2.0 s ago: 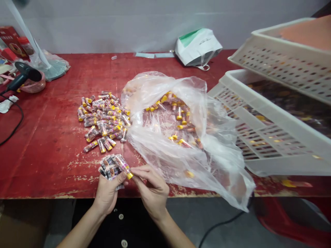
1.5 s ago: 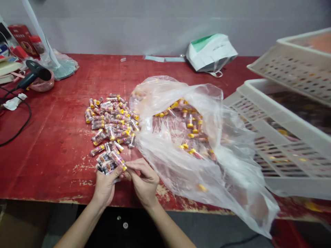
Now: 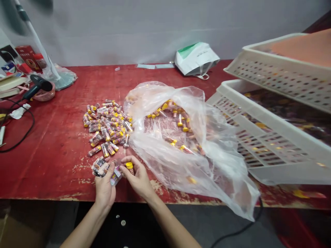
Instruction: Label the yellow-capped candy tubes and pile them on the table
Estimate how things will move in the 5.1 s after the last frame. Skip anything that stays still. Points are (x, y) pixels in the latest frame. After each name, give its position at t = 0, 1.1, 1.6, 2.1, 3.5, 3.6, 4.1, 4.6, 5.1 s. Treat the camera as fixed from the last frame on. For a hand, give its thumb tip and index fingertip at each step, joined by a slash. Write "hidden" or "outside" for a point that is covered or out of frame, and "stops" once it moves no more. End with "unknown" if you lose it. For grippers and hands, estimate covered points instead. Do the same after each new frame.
bunch of printed label sleeves: (105, 170) (104, 172) (107, 172) (105, 172) (109, 176) (108, 172) (94, 165) (103, 169) (107, 169)
yellow-capped candy tube: (129, 168) (131, 178) (128, 183) (131, 184) (120, 170) (118, 166) hidden hidden hidden
left hand: (115, 162)/(109, 159) (111, 161)/(108, 161) (118, 167)/(111, 160) (113, 163)/(110, 160) (122, 172)/(118, 168) (119, 167)/(115, 164) (104, 161)/(102, 155) (114, 163)/(110, 162) (116, 160)/(111, 160)
right hand: (118, 166)/(120, 165) (133, 183)/(134, 176) (139, 190)/(130, 184) (141, 192)/(133, 182) (128, 177)/(124, 172) (126, 172)/(122, 168) (139, 124)/(136, 118) (171, 122)/(177, 118) (126, 165)/(128, 163)

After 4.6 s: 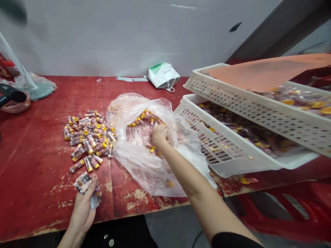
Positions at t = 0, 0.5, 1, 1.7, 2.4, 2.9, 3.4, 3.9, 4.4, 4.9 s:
bunch of printed label sleeves: (87, 187) (91, 187) (84, 192) (89, 191) (89, 194) (90, 194) (87, 184) (83, 186) (86, 189) (77, 192)
yellow-capped candy tube: hidden (118, 183) (117, 182) (117, 195) (113, 200) (104, 187) (94, 158) hidden hidden hidden
left hand: (99, 179)/(95, 177) (100, 176)/(96, 176) (92, 179)/(91, 179) (96, 180)/(96, 180) (100, 186)/(97, 186) (104, 188)/(101, 188) (92, 173)/(91, 169) (91, 179)/(87, 177) (96, 178)/(93, 179) (84, 177)/(83, 183)
right hand: (151, 130)/(155, 127) (111, 179)/(113, 177) (109, 183)/(108, 174) (123, 201)/(117, 190) (126, 206)/(116, 196) (113, 192)/(108, 186) (102, 159)/(99, 157) (146, 135)/(146, 135) (102, 188)/(104, 182) (106, 194)/(104, 175)

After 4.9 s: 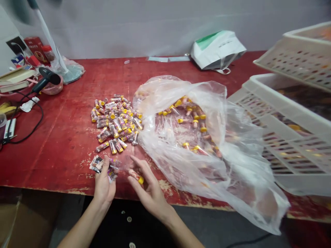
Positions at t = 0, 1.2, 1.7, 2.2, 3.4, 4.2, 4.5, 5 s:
bunch of printed label sleeves: (102, 167) (110, 171) (113, 171) (110, 171) (105, 163) (110, 163) (112, 164) (111, 166)
yellow-capped candy tube: (136, 176) (141, 179) (129, 179) (126, 174) (110, 152) hidden hidden hidden
yellow-capped candy tube: hidden hidden hidden hidden hidden (191, 133) (135, 163) (139, 164)
left hand: (109, 156)/(107, 161) (117, 160)/(116, 163) (126, 168)/(122, 164) (120, 165)/(119, 168) (112, 153)/(112, 155) (121, 155)/(117, 156) (121, 159)/(116, 156) (120, 158)/(113, 156)
right hand: (131, 175)/(130, 157) (139, 182)/(138, 174) (142, 191)/(134, 172) (134, 180)/(130, 165) (117, 155)/(114, 152) (179, 137)/(173, 133) (123, 162)/(122, 164) (128, 160)/(125, 163)

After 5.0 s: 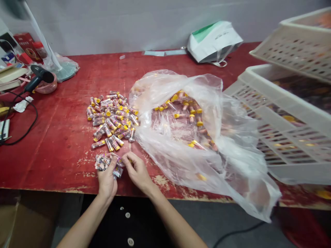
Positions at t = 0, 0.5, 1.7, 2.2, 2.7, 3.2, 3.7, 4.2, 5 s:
yellow-capped candy tube: (135, 161) (139, 163) (118, 143) hidden hidden hidden hidden hidden hidden
yellow-capped candy tube: hidden hidden hidden hidden (139, 166) (143, 168) (136, 171) (123, 166) (130, 146)
left hand: (116, 156)/(110, 154) (118, 158)/(115, 158) (111, 157)/(108, 154) (116, 158)/(110, 157) (122, 160)/(118, 160) (116, 159)/(112, 162) (120, 162)/(118, 162) (124, 164)/(121, 164) (122, 157)/(117, 153)
right hand: (125, 158)/(122, 161) (137, 165)/(140, 159) (123, 149)/(120, 145) (189, 121)/(188, 119) (125, 166)/(127, 168) (142, 168)/(142, 158) (142, 179)/(140, 168) (131, 172)/(127, 167) unknown

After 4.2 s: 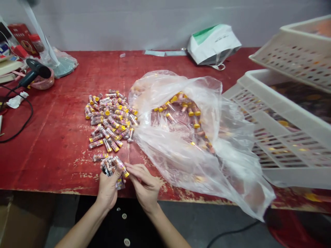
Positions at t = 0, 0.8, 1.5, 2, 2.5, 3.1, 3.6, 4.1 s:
bunch of printed label sleeves: (111, 169) (109, 161) (101, 164) (102, 166) (105, 167) (106, 168) (106, 164) (103, 161)
yellow-capped candy tube: (121, 167) (128, 147) stops
yellow-capped candy tube: hidden hidden (134, 166) (136, 166) (129, 177) (120, 170) (118, 157) hidden
left hand: (122, 165)/(118, 165) (120, 158)/(115, 154) (113, 157)/(107, 156) (113, 157)/(109, 156) (118, 162)/(115, 159) (118, 165)/(114, 160) (111, 158)/(110, 155) (113, 157)/(107, 152)

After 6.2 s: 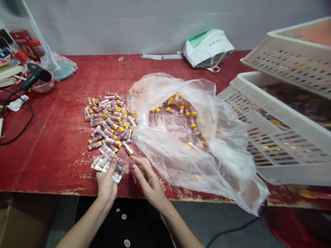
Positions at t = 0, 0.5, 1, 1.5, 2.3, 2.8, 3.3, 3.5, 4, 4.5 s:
bunch of printed label sleeves: (107, 167) (110, 167) (111, 168) (112, 168) (115, 170) (98, 159) (103, 165) (109, 168) (107, 168) (105, 167)
yellow-capped candy tube: (136, 172) (138, 175) (139, 178) (136, 179) (125, 163) (131, 138) stops
yellow-capped candy tube: hidden hidden hidden hidden hidden hidden (161, 124) (129, 157) (128, 159) (133, 154)
left hand: (116, 157)/(107, 153) (119, 160)/(111, 154) (120, 162)/(112, 155) (124, 166)/(114, 154) (125, 166)/(119, 158) (107, 149)/(99, 146) (108, 154)/(105, 153) (115, 156)/(113, 154) (115, 157)/(113, 155) (112, 153)/(110, 154)
right hand: (135, 170)/(132, 159) (138, 179)/(136, 172) (145, 184)/(140, 173) (148, 192)/(136, 181) (134, 168)/(132, 169) (147, 129)/(143, 123) (155, 129)/(153, 125) (119, 160)/(120, 158) (118, 160)/(122, 153) (130, 158)/(127, 151)

